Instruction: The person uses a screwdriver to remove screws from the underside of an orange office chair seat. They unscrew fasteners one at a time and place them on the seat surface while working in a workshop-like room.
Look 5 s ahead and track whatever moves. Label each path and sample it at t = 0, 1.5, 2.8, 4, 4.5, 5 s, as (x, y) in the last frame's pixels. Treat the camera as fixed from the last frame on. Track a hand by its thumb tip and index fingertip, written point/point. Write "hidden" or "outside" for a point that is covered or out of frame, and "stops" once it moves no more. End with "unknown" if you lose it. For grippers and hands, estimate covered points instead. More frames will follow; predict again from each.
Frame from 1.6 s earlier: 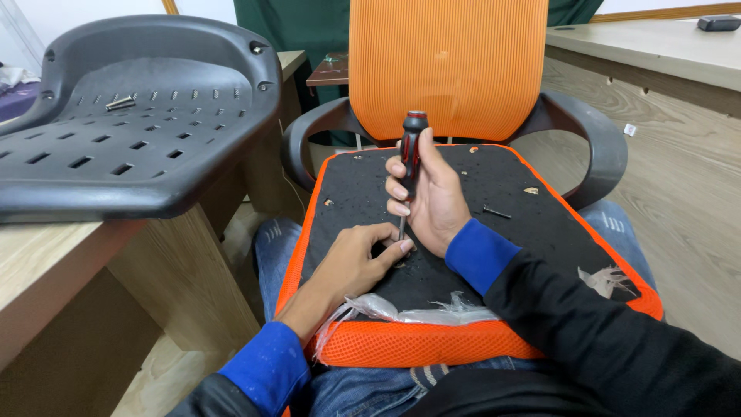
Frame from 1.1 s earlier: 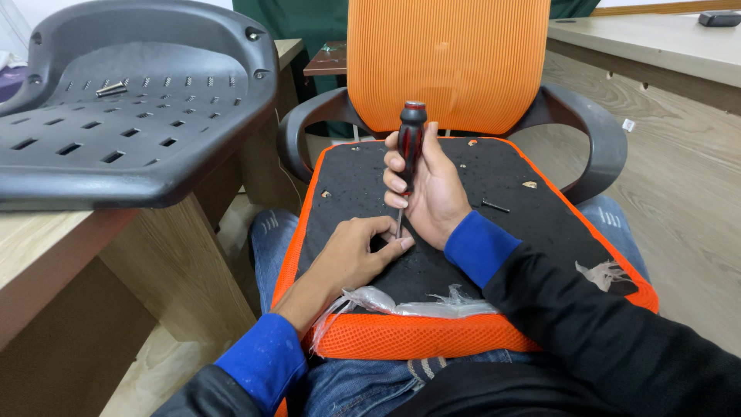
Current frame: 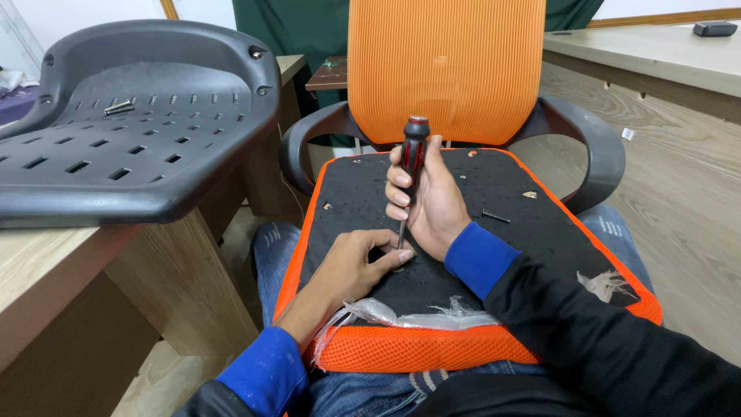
left hand: (410, 255)/(403, 253) (409, 251)/(399, 255) (416, 264)/(395, 227) (408, 261)/(404, 243) stops

